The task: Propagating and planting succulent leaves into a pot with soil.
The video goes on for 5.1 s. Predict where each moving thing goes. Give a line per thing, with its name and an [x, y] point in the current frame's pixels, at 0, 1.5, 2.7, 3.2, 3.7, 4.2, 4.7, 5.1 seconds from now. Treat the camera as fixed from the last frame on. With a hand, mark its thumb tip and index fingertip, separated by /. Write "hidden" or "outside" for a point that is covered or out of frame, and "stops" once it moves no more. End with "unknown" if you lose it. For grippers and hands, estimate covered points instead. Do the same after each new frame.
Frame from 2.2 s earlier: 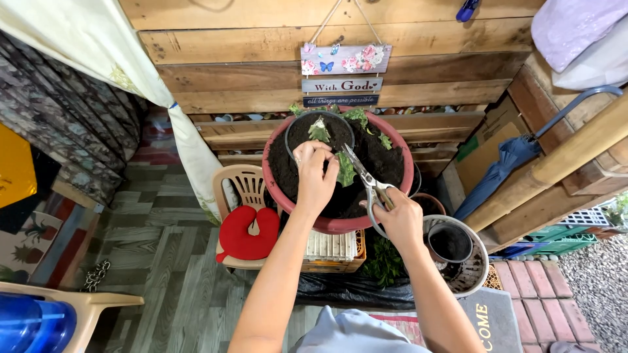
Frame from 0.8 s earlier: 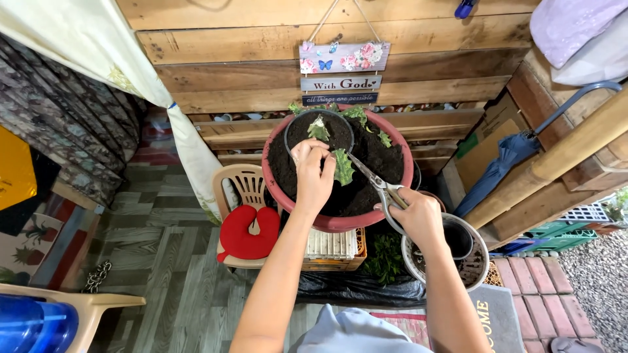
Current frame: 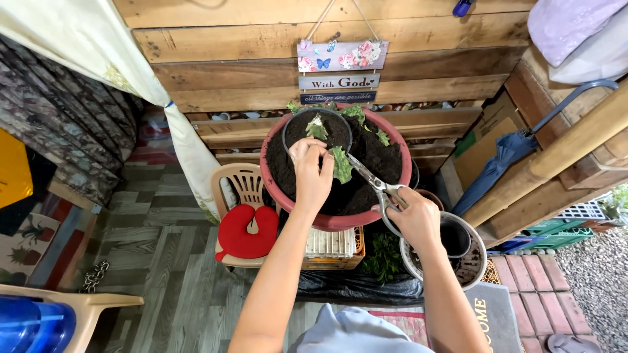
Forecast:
green spiky succulent cutting: [341, 165] [329, 153] [330, 157] [332, 157] [332, 156] [330, 158] [330, 162] [331, 156]
left hand: [330, 154]/[326, 158] [318, 157]/[316, 154] [319, 169]/[317, 168] [320, 170]/[317, 170] [321, 169]/[318, 169] [323, 164]/[319, 168] [323, 166]/[319, 173] [320, 168]/[318, 168]
right hand: [377, 207]/[393, 198] [366, 213]/[386, 211] [367, 219]/[383, 215] [368, 218]/[382, 215] [368, 217]/[380, 218] [362, 209]/[384, 206] [365, 202]/[378, 200] [366, 209]/[385, 211]

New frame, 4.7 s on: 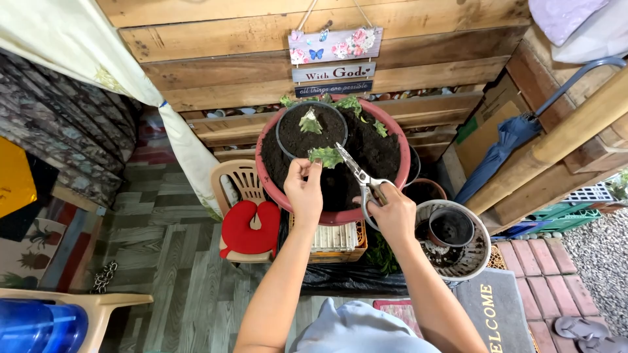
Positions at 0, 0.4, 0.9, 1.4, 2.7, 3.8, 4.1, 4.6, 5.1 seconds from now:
metal scissors with gray handles: [363, 178] [371, 179] [368, 186] [364, 193] [367, 190] [369, 182] stops
left hand: [318, 162]/[315, 169] [315, 164]/[313, 164] [316, 168]/[315, 166] [316, 165]/[314, 162] [314, 163]/[313, 156] [326, 163]/[322, 167] [328, 164]/[325, 168] stops
right hand: [362, 197]/[375, 194] [364, 204]/[383, 205] [361, 211]/[378, 207] [361, 217]/[380, 209] [365, 214]/[384, 215] [362, 202]/[384, 194] [374, 200]/[385, 193] [369, 200]/[386, 191] [361, 205]/[385, 202]

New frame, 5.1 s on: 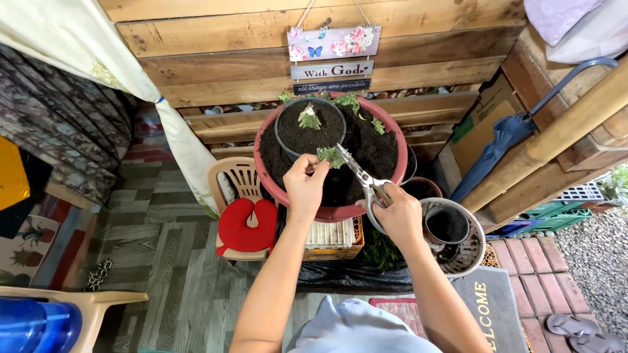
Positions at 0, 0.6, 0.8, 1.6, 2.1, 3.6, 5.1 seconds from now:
metal scissors with gray handles: [367, 180] [368, 179] [380, 178] [365, 190] [365, 191] [367, 195] [364, 196]
green spiky succulent cutting: [332, 157] [333, 157] [335, 158] [337, 170] [338, 169] [328, 169] [325, 167]
left hand: [328, 160]/[325, 164] [328, 161]/[325, 163] [327, 165]/[324, 168] [324, 180]/[323, 173] [325, 179]/[324, 172] [316, 179]/[320, 172] [313, 181]/[320, 172]
right hand: [359, 201]/[383, 198] [367, 203]/[378, 199] [375, 200]/[378, 199] [364, 216]/[379, 204] [366, 215]/[378, 207] [367, 222]/[379, 205] [367, 222]/[383, 207]

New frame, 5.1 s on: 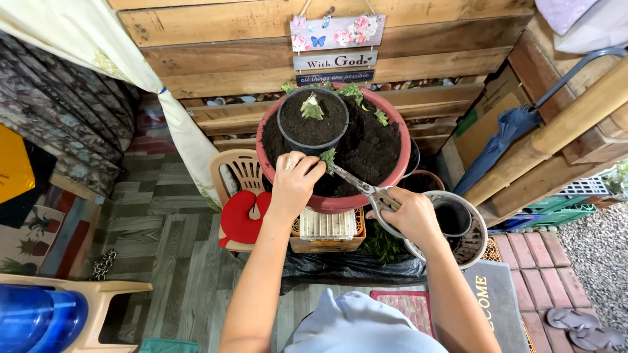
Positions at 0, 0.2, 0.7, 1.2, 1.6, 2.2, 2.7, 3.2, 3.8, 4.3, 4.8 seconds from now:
metal scissors with gray handles: [367, 189] [368, 189] [375, 182] [370, 181] [372, 183] [366, 193] [366, 190] [378, 171] [369, 170] [365, 166] [365, 166]
green spiky succulent cutting: [328, 160] [328, 160] [332, 163] [335, 166] [334, 166] [330, 172] [328, 168] [326, 153] [325, 135] stops
left hand: [316, 174]/[322, 164] [316, 173]/[323, 164] [315, 171]/[316, 165] [321, 175]/[323, 166] [320, 174]/[320, 167] [319, 170]/[314, 166] [325, 174]/[319, 177] [318, 158]/[312, 163] [318, 138]/[312, 142] stops
right hand: [370, 216]/[386, 201] [373, 211]/[384, 199] [372, 205]/[389, 194] [370, 205]/[384, 192] [372, 206]/[380, 194] [370, 217]/[380, 204] [370, 215]/[383, 202] [373, 198]/[388, 193] [361, 192]/[384, 187] [362, 187]/[378, 183] [358, 188]/[380, 183]

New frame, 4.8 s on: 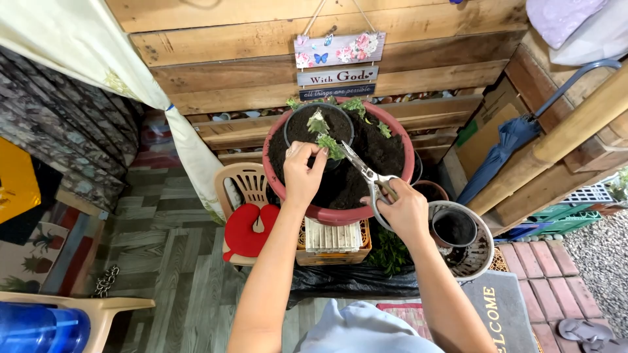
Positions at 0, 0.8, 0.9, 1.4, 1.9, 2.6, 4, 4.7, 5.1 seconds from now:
right hand: [363, 199]/[385, 192] [368, 198]/[377, 196] [368, 197]/[377, 195] [367, 207]/[391, 200] [368, 205]/[385, 201] [360, 206]/[382, 204] [363, 211]/[387, 202] [363, 207]/[383, 203] [361, 208]/[382, 206]

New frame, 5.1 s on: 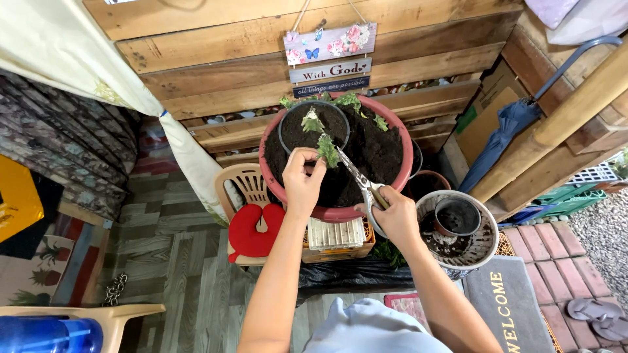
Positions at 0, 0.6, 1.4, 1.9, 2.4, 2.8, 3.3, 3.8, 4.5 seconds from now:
right hand: [357, 206]/[378, 203] [358, 207]/[374, 208] [361, 207]/[381, 197] [357, 201]/[381, 199] [356, 201]/[377, 201] [355, 206]/[380, 200] [356, 200]/[374, 195] [351, 200]/[370, 192] [365, 205]/[379, 205]

